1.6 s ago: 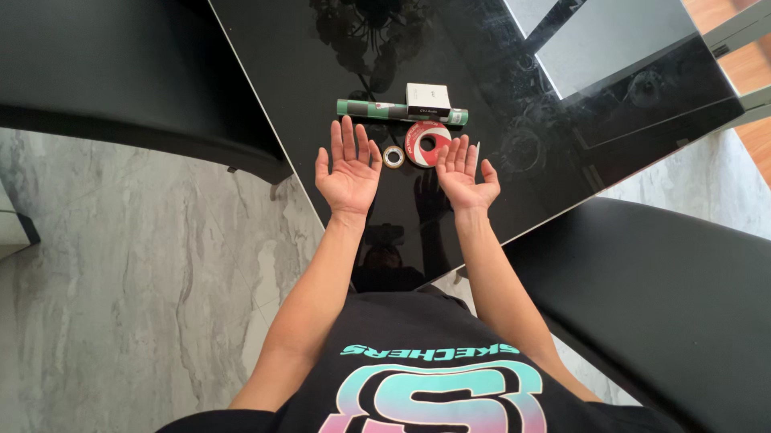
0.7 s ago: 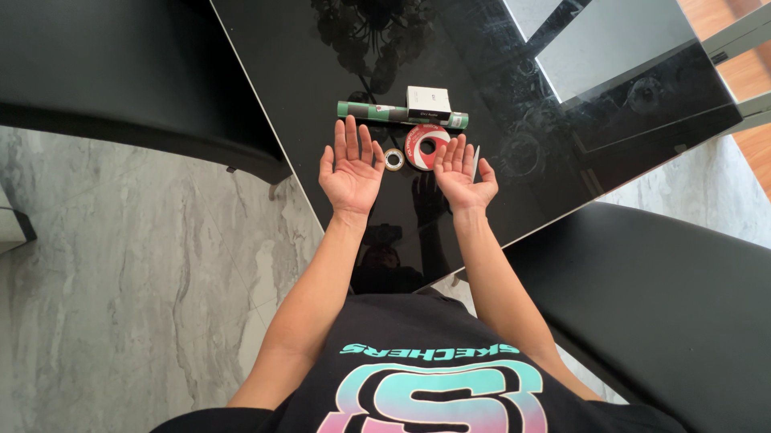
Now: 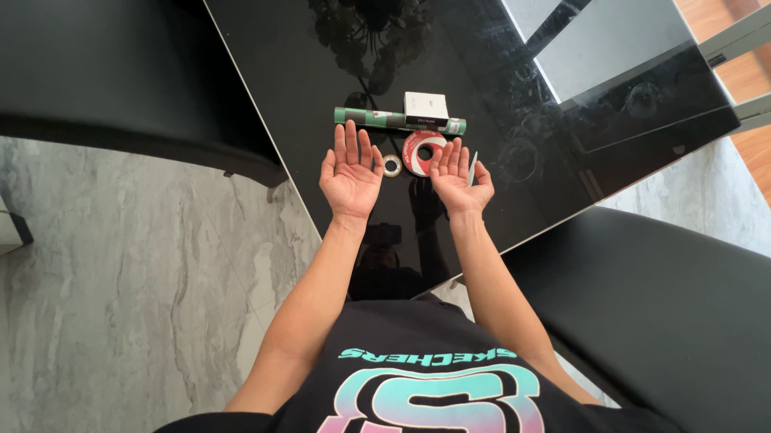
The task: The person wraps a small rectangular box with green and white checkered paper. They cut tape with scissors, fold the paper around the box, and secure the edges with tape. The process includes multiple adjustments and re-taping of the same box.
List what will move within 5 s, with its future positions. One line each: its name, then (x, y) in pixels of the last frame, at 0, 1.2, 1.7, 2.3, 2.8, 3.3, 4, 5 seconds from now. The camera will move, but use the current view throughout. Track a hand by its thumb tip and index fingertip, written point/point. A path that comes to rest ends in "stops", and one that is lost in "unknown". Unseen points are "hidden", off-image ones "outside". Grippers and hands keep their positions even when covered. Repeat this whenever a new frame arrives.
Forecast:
small white box: (425, 108) (438, 117) (412, 155) (394, 209) (399, 229) (399, 227) (413, 220) (420, 229)
green checkered wrapping paper: (399, 120) (384, 112) (365, 198) (401, 226) (395, 232) (399, 223) (410, 215) (415, 239)
small yellowish tape roll: (390, 165) (390, 165) (390, 165) (390, 165) (390, 165) (390, 165) (390, 165) (407, 163)
red and white ribbon spool: (424, 153) (424, 153) (441, 139) (450, 146) stops
left hand: (331, 149)/(339, 125) (376, 129)/(370, 103) (367, 208)/(367, 194) (394, 226)/(378, 199) (371, 225)/(376, 216) (390, 229)/(380, 185) (404, 239)/(411, 203) (409, 176)/(406, 156)
right hand: (479, 163)/(466, 144) (427, 142)/(450, 122) (408, 171)/(428, 141) (402, 229)/(411, 185) (406, 251)/(404, 212) (411, 248)/(396, 206) (410, 241)/(415, 197) (424, 182)/(422, 170)

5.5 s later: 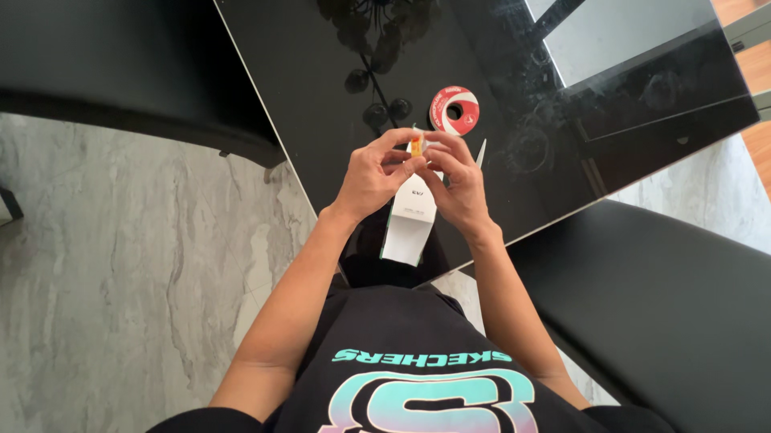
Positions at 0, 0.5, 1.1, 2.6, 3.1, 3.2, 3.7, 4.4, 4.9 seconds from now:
small yellowish tape roll: (417, 148) (430, 165) (441, 146) (436, 155) (437, 151) (438, 151) (438, 165) stops
left hand: (422, 161)/(419, 134) (429, 166)/(432, 147) (438, 163)/(430, 142) (442, 159)/(431, 149) (444, 158)/(438, 135) (444, 161)/(436, 140) (424, 152)/(426, 147) (429, 154)/(432, 152) (423, 151)/(423, 150)
right hand: (418, 168)/(421, 158) (436, 162)/(438, 150) (450, 142)/(452, 144) (447, 150)/(447, 139) (447, 143)/(447, 137) (447, 144)/(447, 137) (444, 154)/(441, 147) stops

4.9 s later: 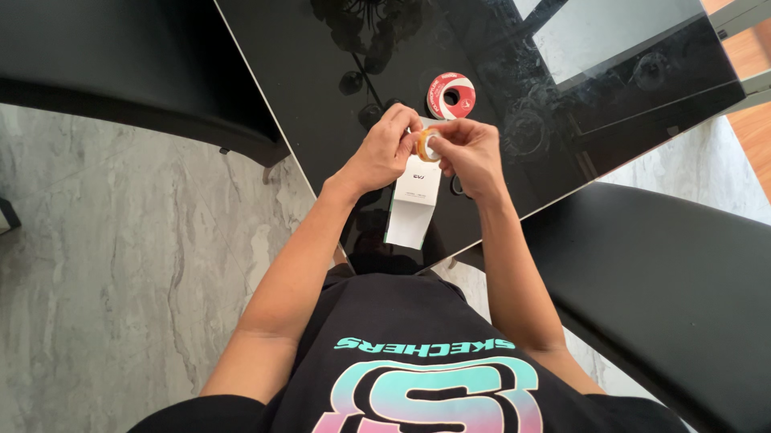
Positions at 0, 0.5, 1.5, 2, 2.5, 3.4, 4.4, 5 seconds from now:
small yellowish tape roll: (428, 144) (424, 155) (421, 157) (417, 164) (410, 163) (412, 172) (419, 148) (408, 123)
black-handled scissors: (457, 185) (457, 185) (457, 185) (471, 164) (467, 170) (458, 164) (484, 148) (484, 148)
left hand: (416, 135)/(416, 133) (414, 120)/(412, 120) (429, 155)/(427, 125) (425, 156)/(429, 126) (420, 159)/(430, 128) (422, 166)/(432, 135) (420, 141)/(412, 112) (391, 90)/(377, 70)
right hand: (432, 137)/(431, 133) (433, 153)/(427, 156) (448, 166)/(446, 173) (473, 184)/(482, 174) (461, 195)/(462, 170) (461, 188)/(454, 167) (411, 155)/(422, 141) (406, 108)/(399, 101)

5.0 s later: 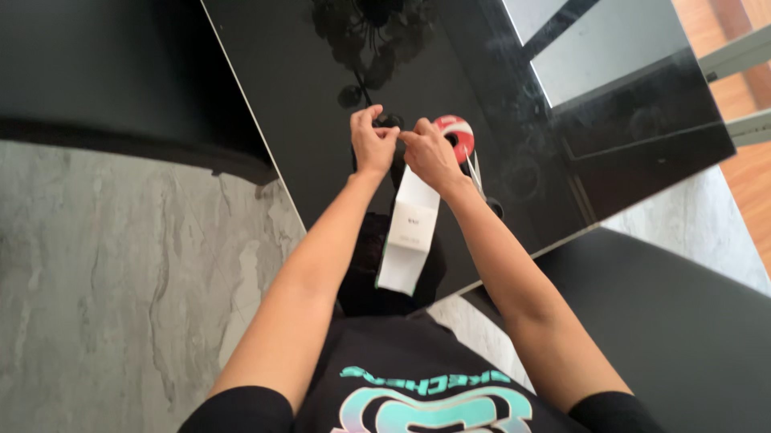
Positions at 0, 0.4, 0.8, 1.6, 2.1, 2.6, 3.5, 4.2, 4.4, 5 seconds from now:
small white box: (412, 226) (412, 226) (412, 226) (422, 221) (422, 220) (421, 223) (420, 224) (420, 223) (420, 217) (420, 211)
green checkered wrapping paper: (410, 230) (410, 230) (410, 230) (410, 230) (420, 221) (419, 222) (419, 220) (422, 224) (421, 214) (420, 210)
small yellowish tape roll: (412, 168) (404, 151) (398, 134) (412, 135) stops
left hand: (394, 127)/(380, 107) (387, 133)/(376, 113) (373, 156)/(361, 120) (408, 245)/(423, 228) (406, 249)/(420, 233) (401, 242)/(408, 227) (393, 293)/(408, 267) (395, 260)/(398, 254) (396, 225)/(397, 216) (403, 204)/(393, 201)
right hand: (409, 148)/(402, 141) (397, 144)/(394, 142) (392, 128)/(393, 117) (437, 224)/(444, 208) (444, 256)/(447, 233) (427, 248)/(446, 213) (424, 242)/(445, 214) (446, 242)/(446, 214) (447, 243)/(450, 210) (431, 223)/(457, 193)

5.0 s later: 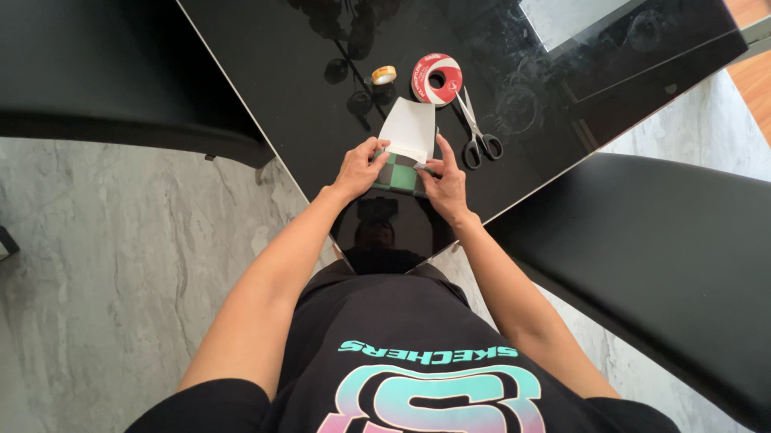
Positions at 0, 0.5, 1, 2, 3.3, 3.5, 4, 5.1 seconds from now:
green checkered wrapping paper: (405, 154) (404, 156) (404, 154) (404, 152) (404, 155) (404, 154) (409, 156) (411, 168)
left hand: (389, 153)/(379, 152) (388, 162)/(388, 151) (391, 158)/(383, 156) (391, 163)/(381, 151) (417, 194)/(419, 172) (418, 207)/(419, 180) (412, 203)/(423, 179) (409, 197)/(407, 180)
right hand: (420, 170)/(442, 135) (419, 168)/(442, 124) (419, 168)/(445, 123) (421, 165)/(450, 127) (420, 168)/(442, 124) (422, 171)/(442, 122) (427, 123)/(404, 74) (423, 188)/(418, 150)

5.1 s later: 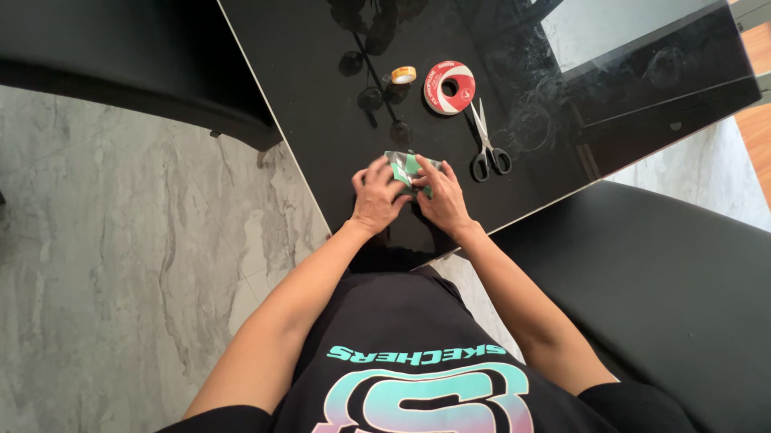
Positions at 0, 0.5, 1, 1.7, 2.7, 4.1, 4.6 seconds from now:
small white box: hidden hidden hidden (409, 189) (422, 186) (420, 175) (438, 149)
green checkered wrapping paper: (410, 172) (410, 171) (412, 171) (413, 166) (419, 180) (418, 163) (407, 132)
left hand: (404, 201)/(404, 184) (393, 168)/(388, 156) (401, 191)/(384, 153) (418, 201)/(403, 202) (399, 206)/(420, 193) (420, 187)/(424, 151) (438, 163)/(428, 139)
right hand: (420, 193)/(418, 155) (425, 192)/(424, 156) (430, 168)/(441, 129) (418, 178)/(437, 134) (438, 137)/(441, 74) (445, 124)/(486, 78) (469, 156)/(458, 160)

